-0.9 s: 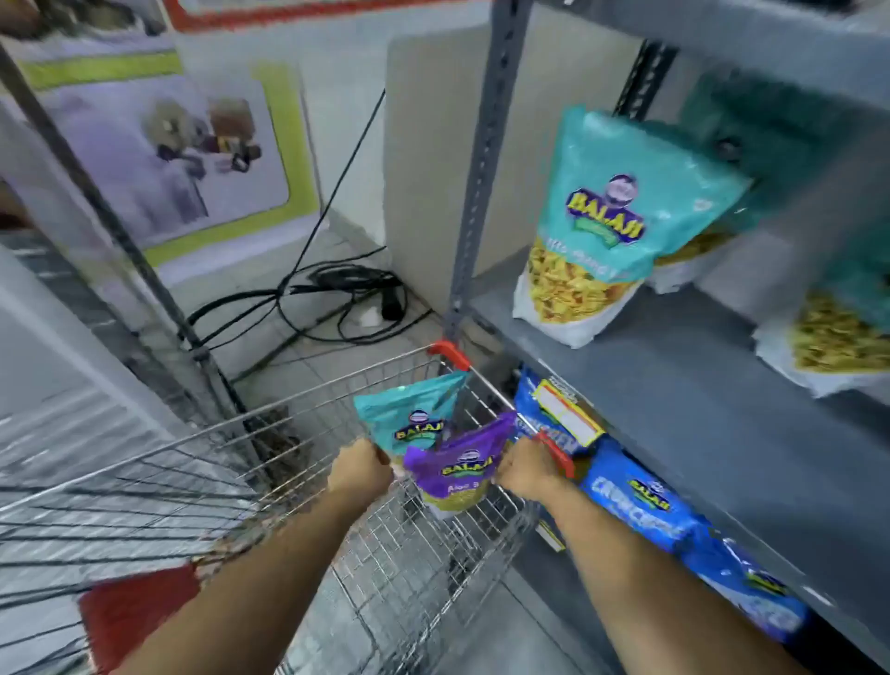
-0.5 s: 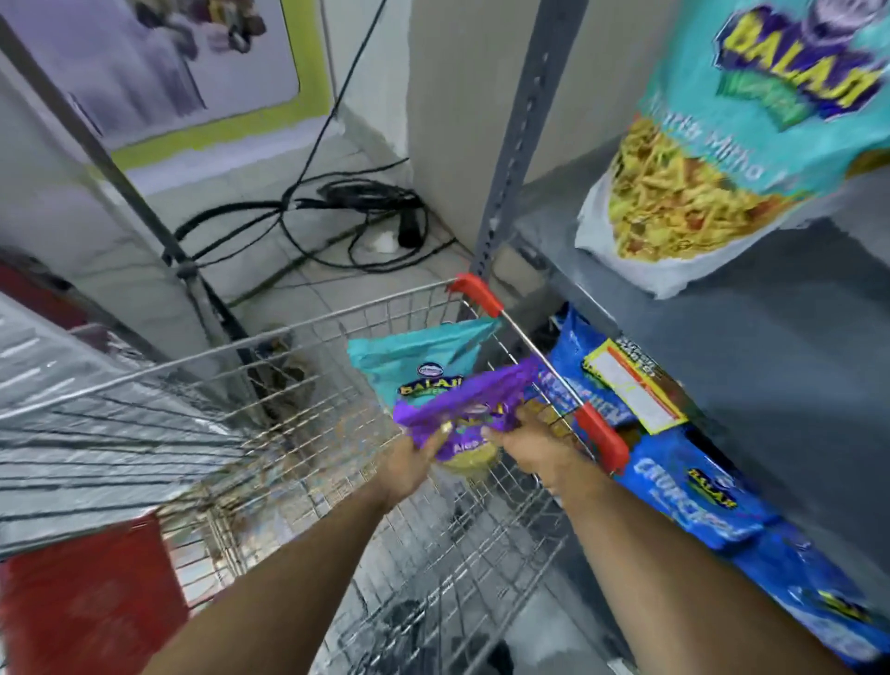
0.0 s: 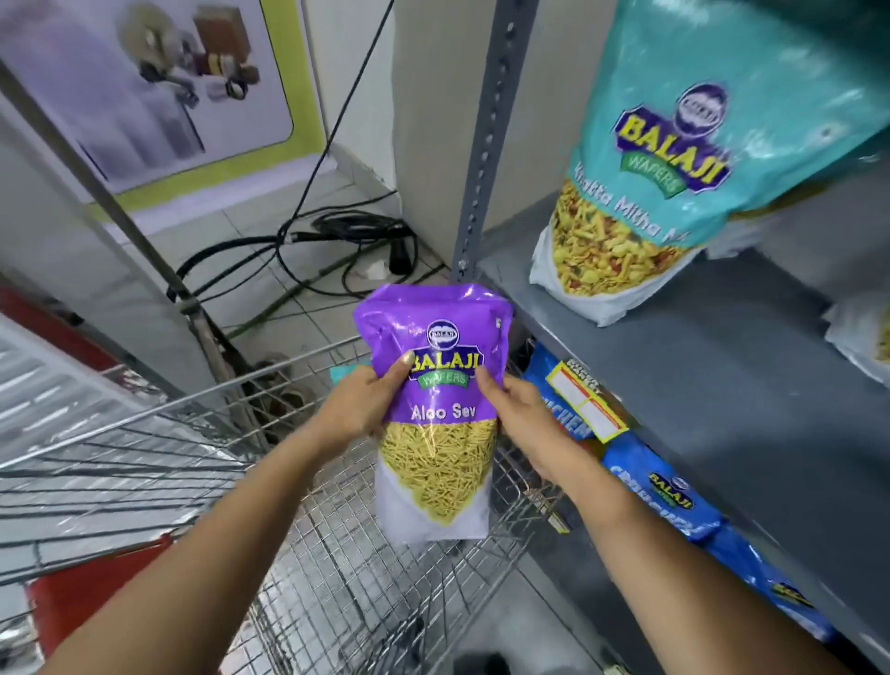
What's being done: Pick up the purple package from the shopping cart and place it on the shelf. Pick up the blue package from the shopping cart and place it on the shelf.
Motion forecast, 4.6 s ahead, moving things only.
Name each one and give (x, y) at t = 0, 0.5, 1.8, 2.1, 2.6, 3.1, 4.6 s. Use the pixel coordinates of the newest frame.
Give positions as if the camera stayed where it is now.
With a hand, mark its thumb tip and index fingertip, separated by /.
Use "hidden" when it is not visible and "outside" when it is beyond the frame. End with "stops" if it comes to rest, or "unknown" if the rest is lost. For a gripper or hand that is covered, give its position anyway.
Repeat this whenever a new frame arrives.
purple Balaji Aloo Sev package: (437, 411) outside outside stops
teal Balaji Khatta Mitha package: (342, 373) (342, 373) (342, 373) (342, 373) (412, 390) (415, 437) outside
left hand: (419, 351)/(409, 398) outside/(717, 384) (772, 424)/(771, 409) (404, 426)/(411, 427) (379, 397)/(380, 399) (375, 373)/(365, 404) (624, 326)/(534, 269)
right hand: (469, 375)/(461, 395) outside/(874, 437) outside (499, 448)/(505, 424) (426, 399)/(433, 392) (437, 387)/(426, 393) (803, 459)/outside

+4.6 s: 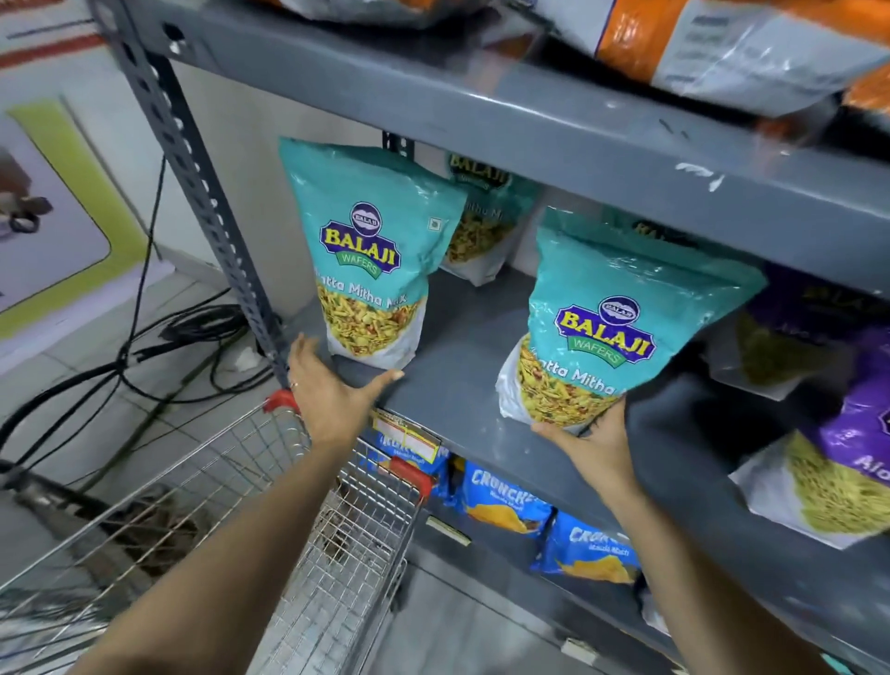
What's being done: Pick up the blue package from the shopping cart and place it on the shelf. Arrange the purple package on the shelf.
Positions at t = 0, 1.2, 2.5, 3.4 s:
purple Balaji Aloo Sev package: (839, 448) (839, 448) outside outside
teal Balaji Khatta Mitha package: (601, 331) (601, 350) (583, 348) (583, 348)
teal Balaji Khatta Mitha package: (366, 253) (358, 260) (650, 473) (650, 473)
left hand: (399, 371)/(323, 346) (403, 366)/(338, 321) (836, 535)/(772, 465) (831, 582)/(767, 496)
right hand: (533, 428)/(590, 374) (525, 446)/(592, 398) outside outside

